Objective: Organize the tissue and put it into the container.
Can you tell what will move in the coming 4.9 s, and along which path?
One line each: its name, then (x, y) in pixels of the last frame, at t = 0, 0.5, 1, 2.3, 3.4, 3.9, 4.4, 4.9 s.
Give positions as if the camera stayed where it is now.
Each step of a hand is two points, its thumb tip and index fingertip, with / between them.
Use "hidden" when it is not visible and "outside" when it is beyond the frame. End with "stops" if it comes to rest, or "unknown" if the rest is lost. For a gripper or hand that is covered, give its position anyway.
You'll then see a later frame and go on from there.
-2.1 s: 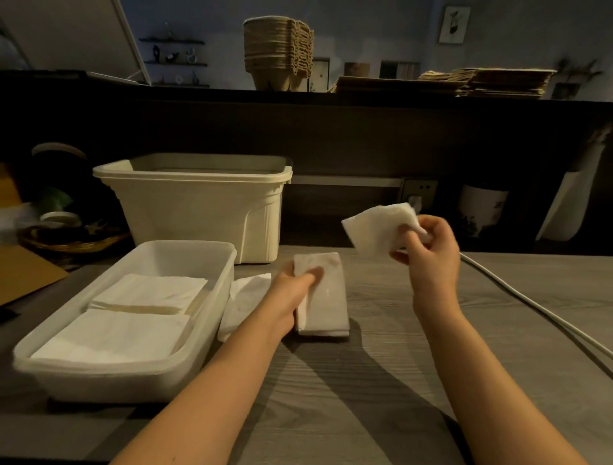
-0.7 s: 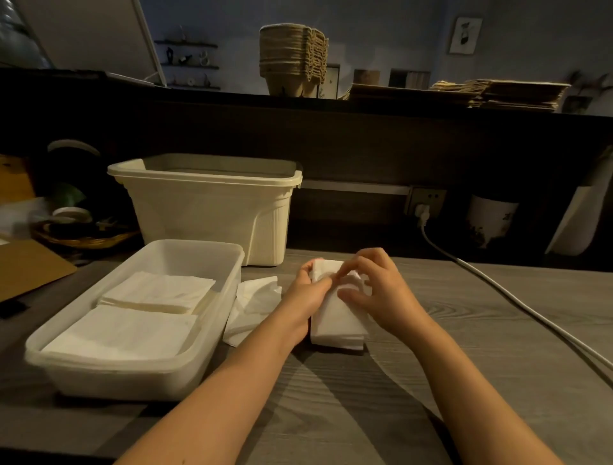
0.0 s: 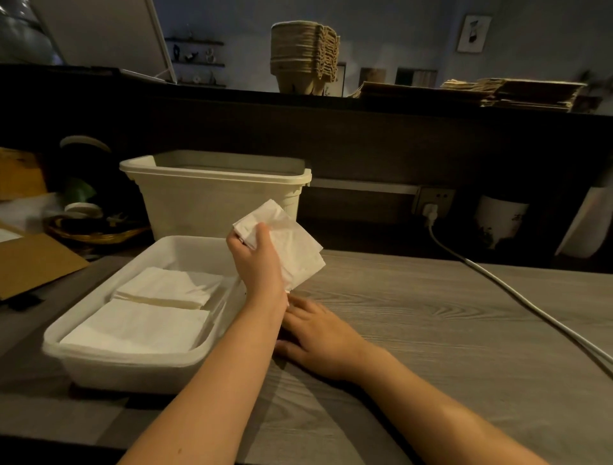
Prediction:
stack of folded white tissues: (285, 246) (288, 250) (312, 270) (342, 282) (350, 303) (339, 306) (346, 300) (357, 296)
single white tissue: (315, 290) (347, 289) (359, 295) (386, 250) (401, 264) (361, 298) (352, 296) (359, 289)
single white tissue: (304, 318) (370, 332) (372, 336) (397, 355) stops
left hand: (259, 223)/(248, 222) (265, 228)/(254, 226) (294, 243)/(284, 241) (344, 246)/(341, 238) (361, 266)/(357, 253) (346, 262)/(344, 241) (339, 246)/(353, 243) (355, 261)/(355, 235)
right hand: (269, 338)/(260, 302) (355, 318)/(361, 321) (359, 301)/(368, 275) (406, 239)/(398, 236) (421, 235)/(414, 232) (358, 257)/(357, 254) (353, 262)/(358, 258) (361, 253)/(370, 227)

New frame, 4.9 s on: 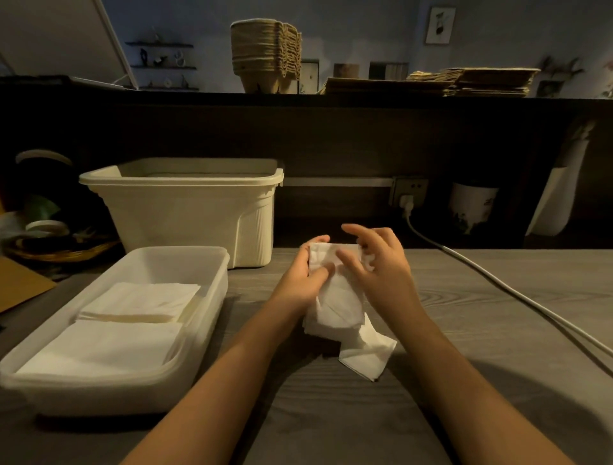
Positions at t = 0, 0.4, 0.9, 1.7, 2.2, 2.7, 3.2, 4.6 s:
stack of folded white tissues: (335, 292) (321, 274) (314, 276) (293, 268) (296, 270) (290, 272) (287, 269) (303, 257)
left hand: (331, 258)/(329, 232) (307, 248)/(301, 228) (303, 242)/(294, 250) (270, 234)/(265, 236) (275, 239)/(269, 237) (274, 246)/(273, 249) (273, 247)/(269, 247) (278, 235)/(285, 240)
right hand: (336, 249)/(343, 223) (317, 271)/(324, 268) (306, 292)/(311, 283) (310, 303)/(305, 284) (303, 290)/(301, 278) (302, 288)/(300, 282) (295, 298)/(290, 290) (311, 282)/(310, 269)

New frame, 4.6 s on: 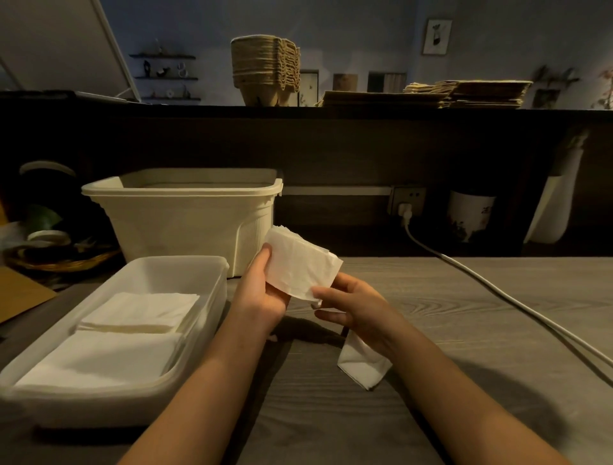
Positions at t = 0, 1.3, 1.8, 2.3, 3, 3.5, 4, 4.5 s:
stack of folded white tissues: (302, 266) (328, 290) (326, 294) (328, 292) (329, 287) (325, 273) (294, 279) (301, 287)
left hand: (276, 244)/(284, 249) (323, 301)/(307, 263) (313, 295)/(299, 254) (305, 289)/(303, 272) (310, 284)/(301, 270) (309, 259)/(310, 264) (272, 260)/(253, 252) (277, 261)/(259, 247)
right hand: (309, 291)/(308, 278) (337, 309)/(337, 279) (339, 300)/(335, 277) (341, 293)/(343, 269) (343, 291)/(346, 278) (336, 281)/(339, 274) (336, 323)/(336, 304) (345, 330)/(346, 322)

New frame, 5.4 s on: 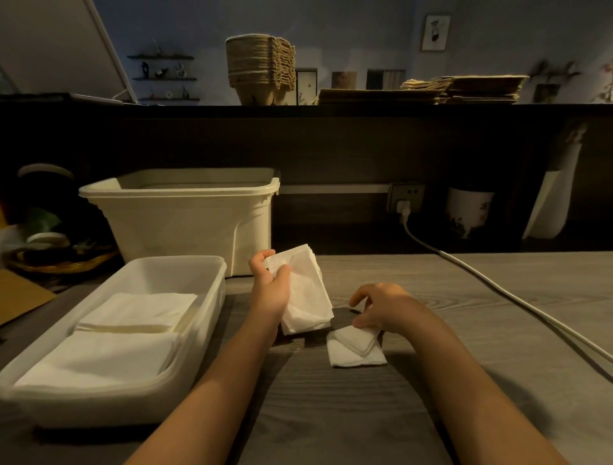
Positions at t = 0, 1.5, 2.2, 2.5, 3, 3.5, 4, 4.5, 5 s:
stack of folded white tissues: (304, 290) (309, 298) (317, 278) (326, 291) (344, 298) (289, 277) (305, 281) (298, 274) (313, 278)
single white tissue: (357, 340) (345, 300) (367, 278) (343, 296) (347, 296) hidden hidden hidden hidden
single white tissue: (354, 357) (336, 331) (336, 331) (336, 331) (336, 331) (336, 331) (324, 330) (332, 288) (340, 305)
left hand: (284, 262)/(269, 247) (300, 267)/(318, 269) (331, 278)/(320, 245) (353, 293)/(324, 239) (334, 262)/(325, 242) (265, 262)/(265, 238) (296, 260)/(285, 238) (287, 262)/(290, 240) (320, 269)/(328, 259)
right hand: (350, 318)/(346, 299) (344, 257)/(344, 259) (359, 236)/(359, 234) (335, 256)/(341, 255) (344, 254)/(349, 240) (340, 290)/(329, 282) (331, 324)/(327, 314) (343, 263)/(342, 260) (343, 247)/(340, 251)

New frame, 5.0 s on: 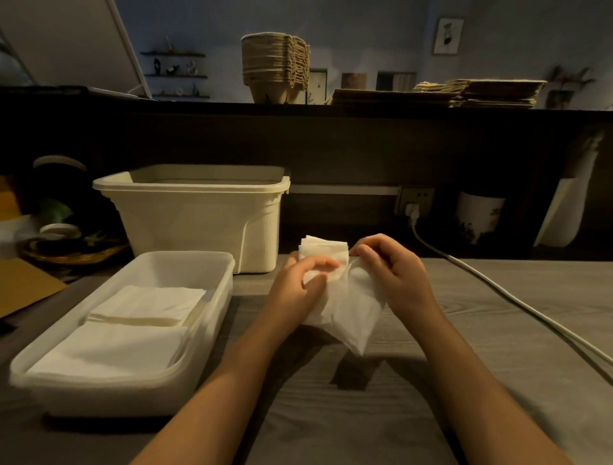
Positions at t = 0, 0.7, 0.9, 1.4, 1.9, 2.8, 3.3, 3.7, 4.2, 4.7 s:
stack of folded white tissues: (321, 278) (343, 308) (348, 308) (334, 284) (338, 294) (339, 297) (337, 295) (340, 298) (341, 302) (340, 292)
single white tissue: (355, 307) (343, 306) (346, 308) hidden hidden hidden hidden hidden hidden hidden
left hand: (328, 269)/(337, 260) (354, 297)/(344, 253) (361, 303)/(354, 249) (318, 282)/(313, 250) (332, 300)/(327, 254) (319, 308)/(324, 257) (323, 293)/(312, 248) (326, 300)/(317, 254) (328, 314)/(334, 275) (330, 301)/(321, 266)
right hand: (354, 248)/(350, 252) (337, 274)/(346, 233) (338, 278)/(340, 257) (348, 285)/(351, 270) (342, 296)/(341, 250) (347, 305)/(341, 253) (340, 304)/(347, 247) (346, 306)/(344, 264) (355, 316)/(346, 292) (350, 299)/(346, 274)

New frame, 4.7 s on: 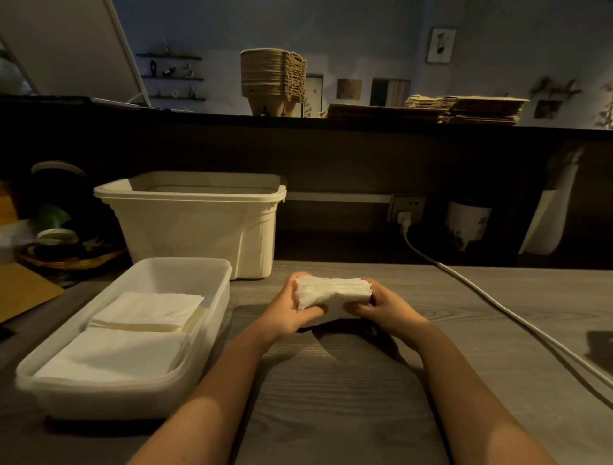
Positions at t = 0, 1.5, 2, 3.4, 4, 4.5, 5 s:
stack of folded white tissues: (333, 298) (312, 259) (181, 249) (177, 288) (166, 290) stops
left hand: (323, 307)/(315, 273) (301, 243)/(287, 227) (177, 241)/(168, 230) (189, 274)/(184, 287) (175, 269)/(188, 271) (188, 318)/(190, 291) (108, 297)/(101, 274)
right hand: (343, 305)/(339, 281) (326, 265)/(319, 263) (204, 246)/(206, 244) (200, 270)/(198, 255) (195, 265)/(196, 270) (198, 313)/(199, 297) (197, 295)/(221, 291)

